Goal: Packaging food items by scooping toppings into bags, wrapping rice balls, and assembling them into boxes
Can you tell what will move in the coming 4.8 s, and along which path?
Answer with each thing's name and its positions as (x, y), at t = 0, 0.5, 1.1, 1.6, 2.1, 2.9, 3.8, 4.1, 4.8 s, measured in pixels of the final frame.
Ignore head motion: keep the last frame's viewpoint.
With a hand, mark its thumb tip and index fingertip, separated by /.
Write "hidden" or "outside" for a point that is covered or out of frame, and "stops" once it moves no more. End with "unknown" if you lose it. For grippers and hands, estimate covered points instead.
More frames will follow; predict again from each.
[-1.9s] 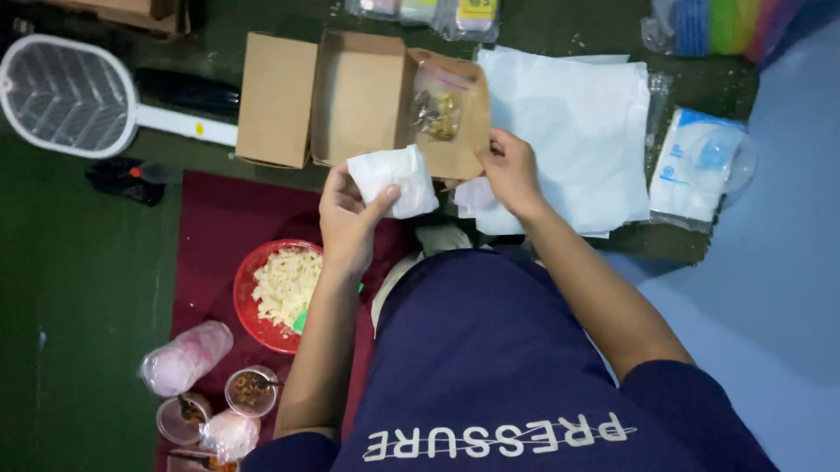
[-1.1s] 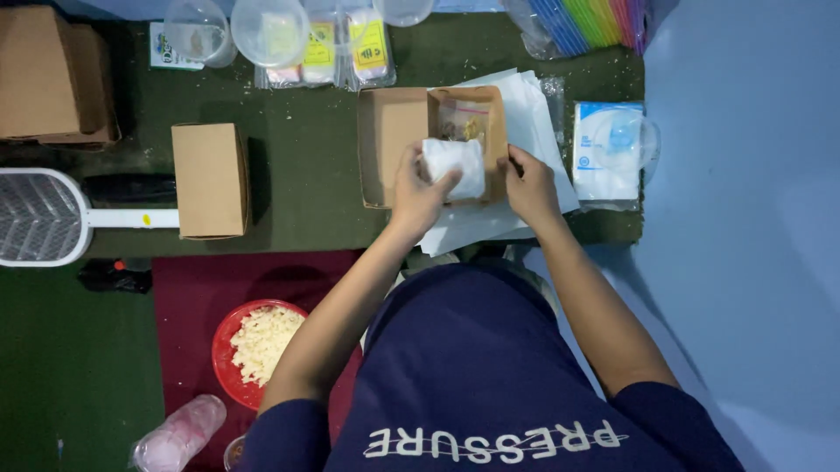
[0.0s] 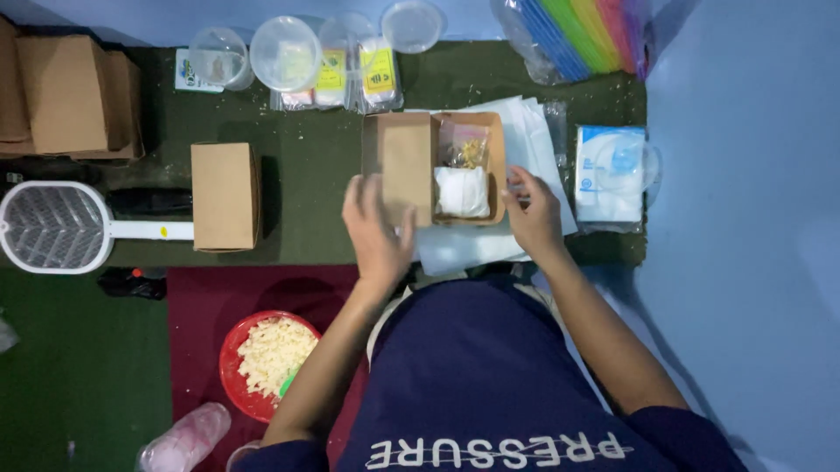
brown cardboard food box: (454, 167) (466, 162) (464, 156) (463, 160) (462, 159) (467, 162) (407, 167) (337, 189) (284, 188)
left hand: (411, 213)/(382, 177) (459, 235)/(446, 196) (487, 214)/(504, 198) (441, 216)/(436, 194) (440, 216)/(440, 197) (485, 223)/(488, 203) (432, 233)/(417, 203) (370, 245)/(355, 219) (313, 248)/(314, 227)
right hand: (503, 190)/(512, 169) (495, 199)/(491, 184) (504, 207)/(508, 184) (500, 206)/(497, 195) (493, 212)/(491, 201) (508, 209)/(507, 181) (447, 228)/(441, 184) (371, 245)/(364, 202) (352, 242)/(333, 200)

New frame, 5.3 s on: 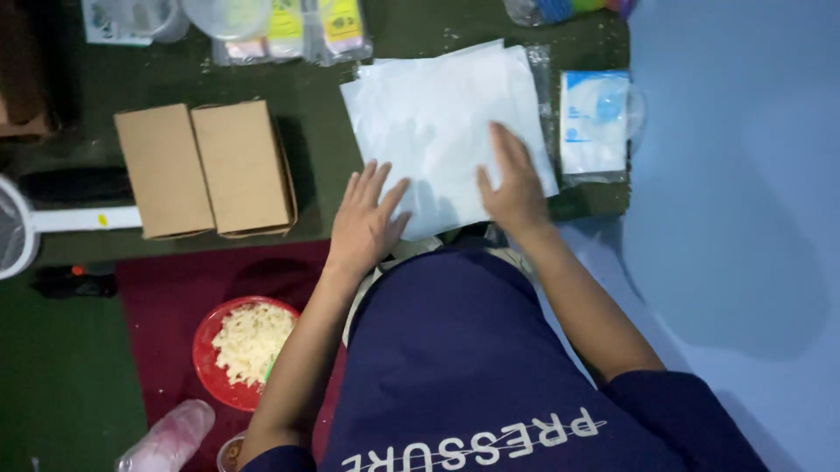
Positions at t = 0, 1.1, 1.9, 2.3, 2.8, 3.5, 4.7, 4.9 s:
small clear plastic cup: (617, 111) (452, 112) (182, 344) (135, 432) (150, 432) (217, 420) (258, 452) (272, 444)
left hand: (407, 214)/(407, 182) (404, 203)/(374, 157) (252, 389)/(188, 413) outside outside outside outside outside
right hand: (483, 167)/(491, 123) (460, 146)/(456, 132) (208, 344)/(191, 348) (150, 431)/(140, 435) (162, 432)/(153, 435) (226, 416)/(219, 423) (263, 465)/(254, 467) (276, 458)/(267, 457)

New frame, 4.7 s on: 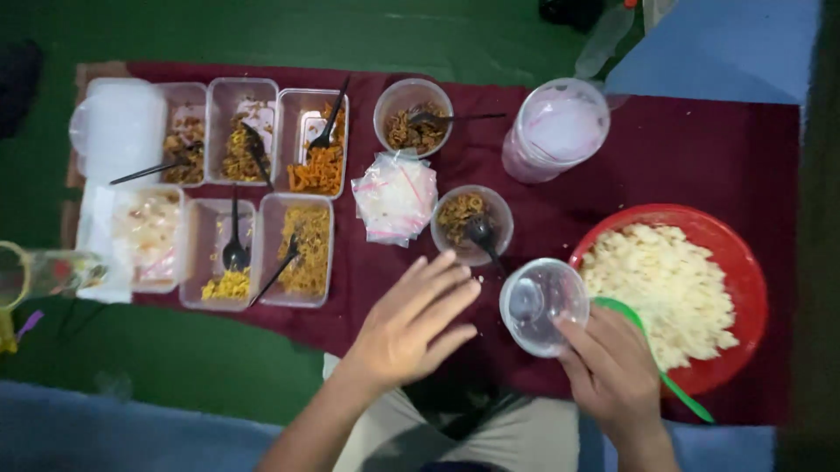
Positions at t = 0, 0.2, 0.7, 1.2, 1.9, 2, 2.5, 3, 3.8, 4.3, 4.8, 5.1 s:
small clear plastic cup: (543, 307) (529, 313) (550, 302) (504, 334) (460, 320) (458, 317) (458, 318) (458, 322) (391, 282) stops
red bowl of rice: (669, 298) (669, 298) (669, 298) (669, 298) (669, 298) (669, 298) (669, 302) (586, 333) (548, 362) (549, 345) stops
green plastic rice spoon: (638, 334) (638, 334) (638, 334) (638, 334) (638, 334) (638, 334) (638, 334) (638, 334) (638, 334) (523, 353) (575, 338) (570, 338)
round clear tub of brown topping: (471, 224) (471, 224) (471, 224) (471, 224) (471, 224) (471, 224) (477, 222) (482, 208) stops
left hand: (476, 327)/(475, 288) (458, 337)/(457, 306) (462, 329)/(463, 299) (478, 393)/(468, 318) (466, 369)/(452, 307) (462, 370)/(448, 306) (455, 259)/(456, 261) (458, 348)/(456, 304) (420, 315)/(387, 265) (453, 328)/(489, 313) (472, 322)/(466, 279) (470, 359)/(456, 317)
right hand: (562, 343)/(557, 324) (542, 345)/(539, 326) (557, 346)/(557, 325) (508, 387)/(511, 370) (512, 376)/(519, 364) (551, 371)/(559, 365) (602, 353)/(600, 347) (543, 390)/(531, 385) (482, 422)/(493, 405) (546, 398)/(556, 387) (596, 403)/(598, 384) (602, 406)/(593, 378)

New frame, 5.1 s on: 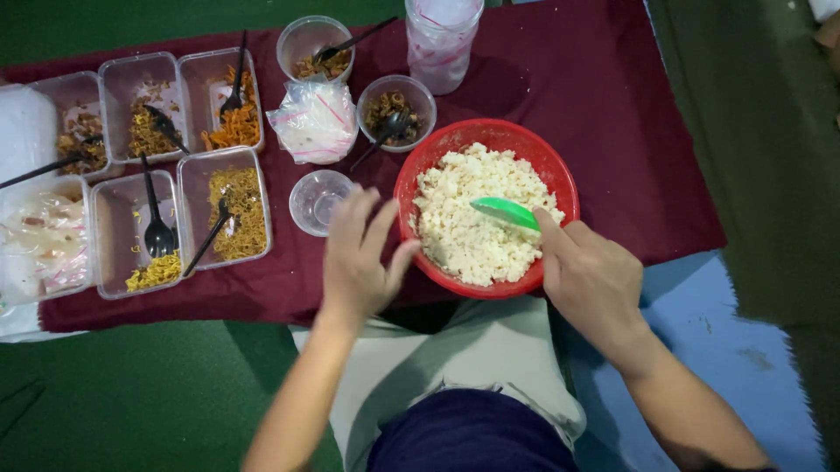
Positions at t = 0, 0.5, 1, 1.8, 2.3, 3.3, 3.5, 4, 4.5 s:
green plastic rice spoon: (513, 214) (513, 194) (464, 211) (504, 189) (496, 193) (504, 176) (498, 180) (508, 179) (480, 208)
left hand: (420, 240)/(394, 200) (392, 221)/(387, 233) (399, 228)/(394, 231) (390, 223)/(390, 234) (403, 227)/(398, 236) (404, 235)/(398, 234) (404, 233)/(396, 236) stops
right hand: (552, 240)/(536, 217) (536, 222)/(536, 207) (495, 232)/(496, 219) (535, 218)/(533, 204) (523, 220)/(522, 202) (529, 206)/(528, 185) (524, 207)/(522, 186) (537, 213)/(537, 184) (523, 218)/(505, 193)

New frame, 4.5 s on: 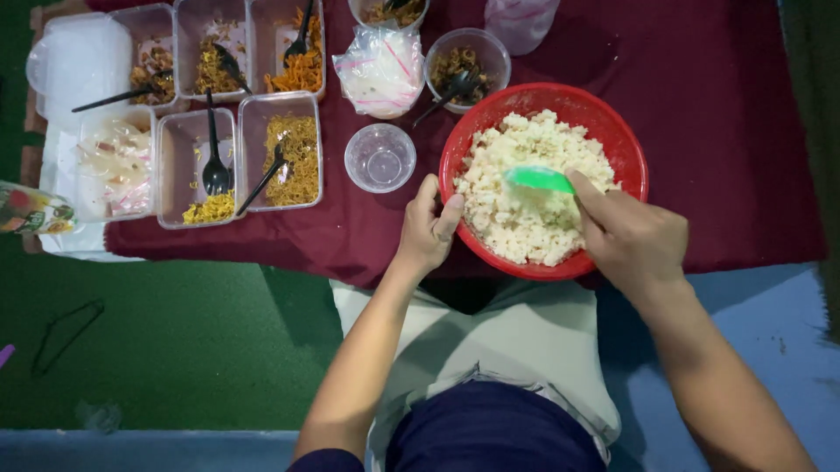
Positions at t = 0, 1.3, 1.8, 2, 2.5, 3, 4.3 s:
green plastic rice spoon: (546, 181) (560, 162) (570, 144) (603, 139) (573, 144) (591, 165) (586, 174)
right hand: (595, 197)/(580, 167) (597, 190)/(585, 157) (602, 172)/(600, 151) (643, 161)/(631, 143) (605, 156)/(607, 157) (617, 186)/(623, 176) (636, 200)/(625, 205)

